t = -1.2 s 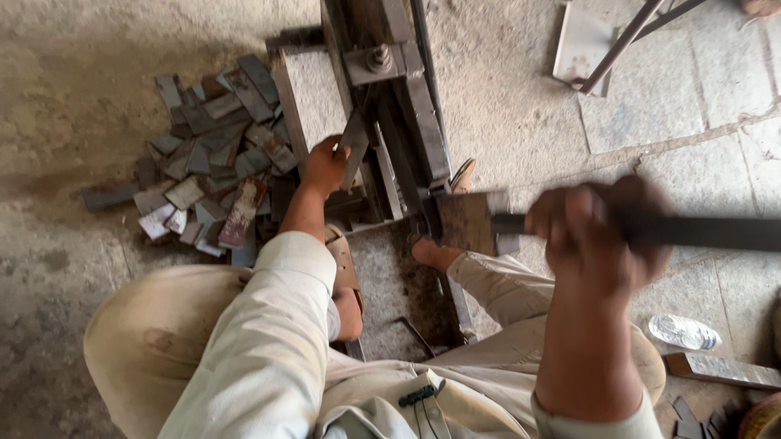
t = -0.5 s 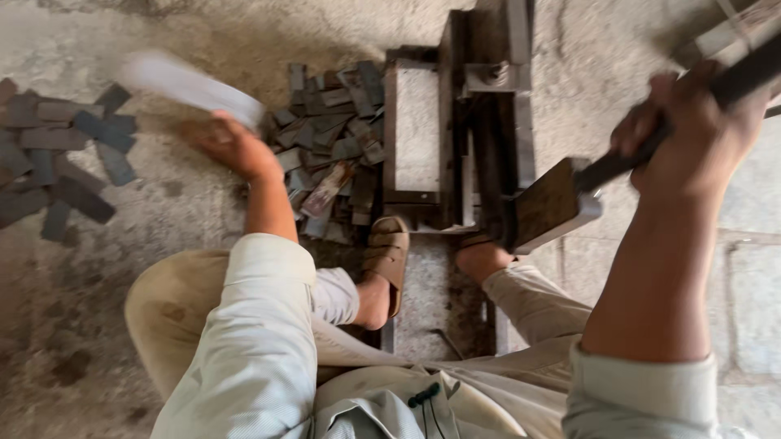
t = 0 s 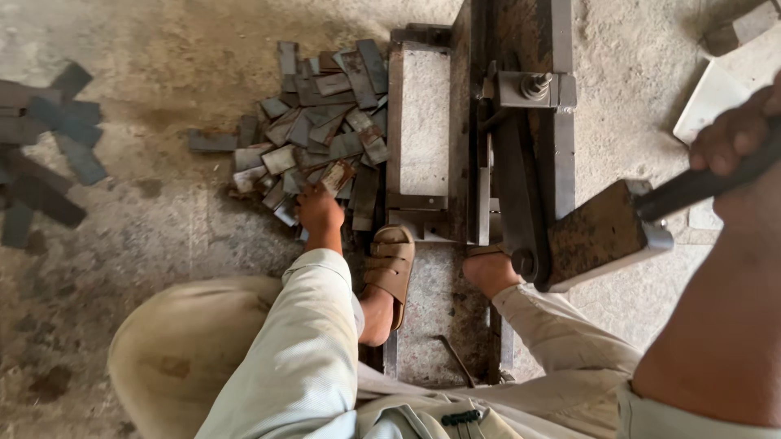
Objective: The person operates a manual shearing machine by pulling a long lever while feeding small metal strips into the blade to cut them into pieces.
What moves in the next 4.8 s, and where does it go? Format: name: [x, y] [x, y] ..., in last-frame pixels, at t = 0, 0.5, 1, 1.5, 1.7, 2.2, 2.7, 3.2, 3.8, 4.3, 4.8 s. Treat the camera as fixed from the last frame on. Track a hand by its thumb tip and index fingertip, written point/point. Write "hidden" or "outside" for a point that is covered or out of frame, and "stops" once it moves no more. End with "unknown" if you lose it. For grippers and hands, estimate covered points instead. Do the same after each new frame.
long dark shear lever: [726, 174] [736, 175] [717, 107] [717, 107] [721, 108] [718, 112] [695, 122] [757, 206] [760, 315] [774, 162] [739, 129]
rusty white-speckled metal strip: [333, 179] [330, 179] [317, 178] [314, 176] [334, 166] [451, 147] [453, 142] [453, 142] [438, 146] [450, 138] [449, 138]
left hand: [339, 206]/[316, 183] [327, 206]/[308, 185] [319, 198]/[301, 188] [317, 197]/[304, 197] [347, 184]/[326, 186] [450, 173]/[437, 136] [452, 167]/[439, 130] [455, 168]/[441, 131] [435, 172]/[426, 157] [453, 171]/[438, 131] [450, 168]/[437, 126]
right hand: outside/[763, 138] outside/[772, 137] [750, 58]/[755, 82] [752, 50]/[749, 77] [766, 49]/[766, 76] outside/[773, 76] [756, 58]/[736, 90] [776, 175]/outside [747, 286]/[745, 312] [780, 128]/outside outside

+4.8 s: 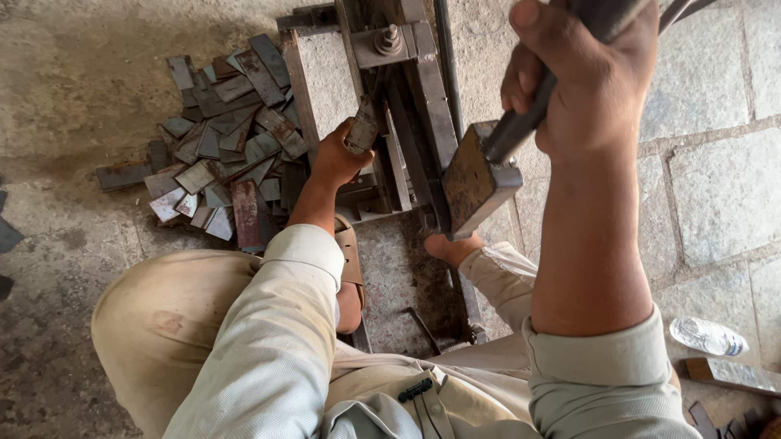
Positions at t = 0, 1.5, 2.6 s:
long dark shear lever: [567, 59] [522, 47] [532, 37]
left hand: [370, 156]/[350, 119] [241, 184]/[213, 189] [239, 136]/[233, 129]
right hand: [537, 5]/[555, 27] [493, 3]/[493, 18] [491, 162]/[498, 138]

